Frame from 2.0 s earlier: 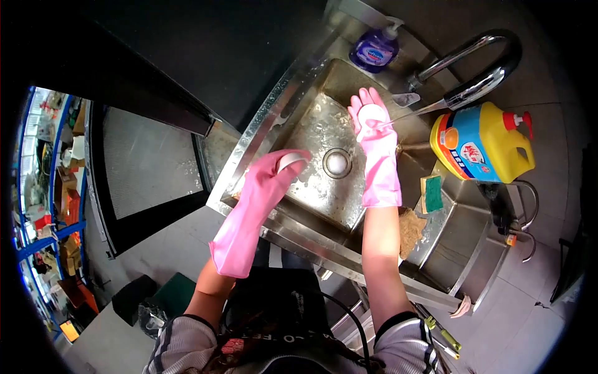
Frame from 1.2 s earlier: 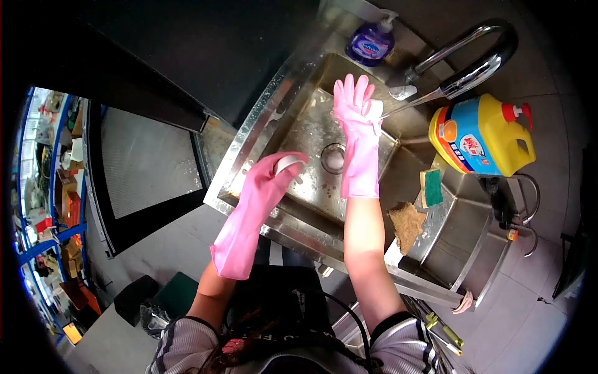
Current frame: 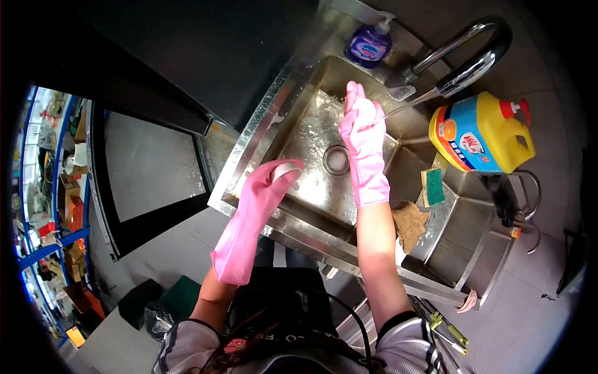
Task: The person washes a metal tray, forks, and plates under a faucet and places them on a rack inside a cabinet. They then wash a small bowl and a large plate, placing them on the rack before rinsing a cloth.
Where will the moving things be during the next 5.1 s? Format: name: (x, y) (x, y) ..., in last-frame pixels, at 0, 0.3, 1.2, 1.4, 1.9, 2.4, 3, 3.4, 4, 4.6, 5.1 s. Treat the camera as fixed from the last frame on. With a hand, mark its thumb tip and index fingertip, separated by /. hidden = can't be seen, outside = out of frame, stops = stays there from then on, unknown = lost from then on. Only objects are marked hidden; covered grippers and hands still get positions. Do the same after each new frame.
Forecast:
small white cup with handle: (286, 172) (286, 171) (285, 169) (288, 171) (285, 172) (295, 169) (357, 138) (352, 140) (361, 166) (340, 169) (329, 172)
small white bowl-shaped cup: (372, 111) (379, 112) (375, 125) (381, 116) (365, 122) (370, 131) (377, 144) (382, 153) hidden hidden (345, 161)
left hand: (294, 174)/(298, 166) (297, 173)/(299, 165) (294, 170)/(297, 162) (297, 172)/(299, 164) (295, 173)/(297, 166) (300, 169)/(305, 163) (355, 132)/(352, 131) (345, 138)/(341, 136) (359, 154)/(360, 150) (334, 173)/(349, 154) (322, 167)/(331, 149)
right hand: (377, 103)/(361, 85) (395, 105)/(379, 87) (388, 112)/(360, 101) (385, 102)/(360, 89) (350, 115)/(367, 102) (372, 104)/(369, 98) (381, 124)/(355, 108) (370, 143)/(390, 131) (384, 151)/(358, 136) (344, 153)/(337, 159) (333, 168)/(335, 159)

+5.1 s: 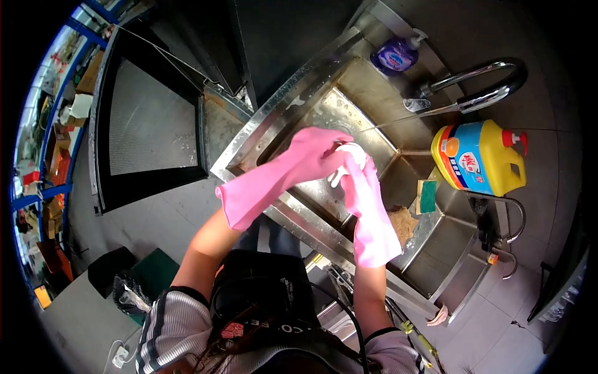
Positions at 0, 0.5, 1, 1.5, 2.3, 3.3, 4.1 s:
small white cup with handle: (344, 159) (333, 141) (201, 131) (205, 50) hidden hidden hidden
black-framed glass cabinet door: (151, 123) (151, 123) (151, 123) (151, 123) (151, 123) (126, 129) (191, 71)
left hand: (339, 153)/(350, 138) (334, 148)/(350, 126) (188, 131)/(214, 110) (200, 54)/(195, 52) (227, 43)/(229, 48) (86, 167)/(91, 181) (193, 80)/(196, 97)
right hand: (347, 157)/(347, 150) (339, 142)/(333, 133) (255, 118)/(266, 102) (314, 114)/(318, 108) (306, 117)/(314, 114) (384, 141)/(374, 135) (434, 206)/(422, 199)

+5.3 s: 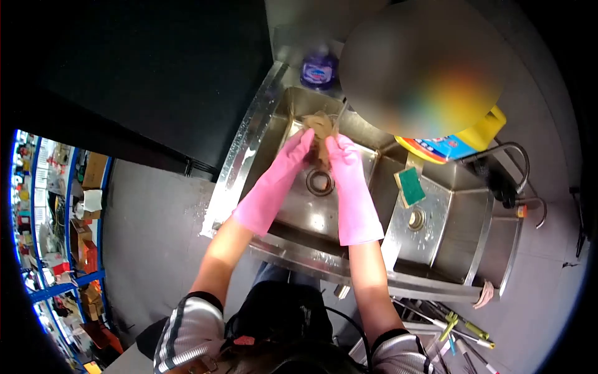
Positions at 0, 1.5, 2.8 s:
brown cloth: (320, 134) (315, 160) (315, 151)
left hand: (309, 137)/(317, 133) (307, 148)/(305, 153) (298, 163)/(295, 150)

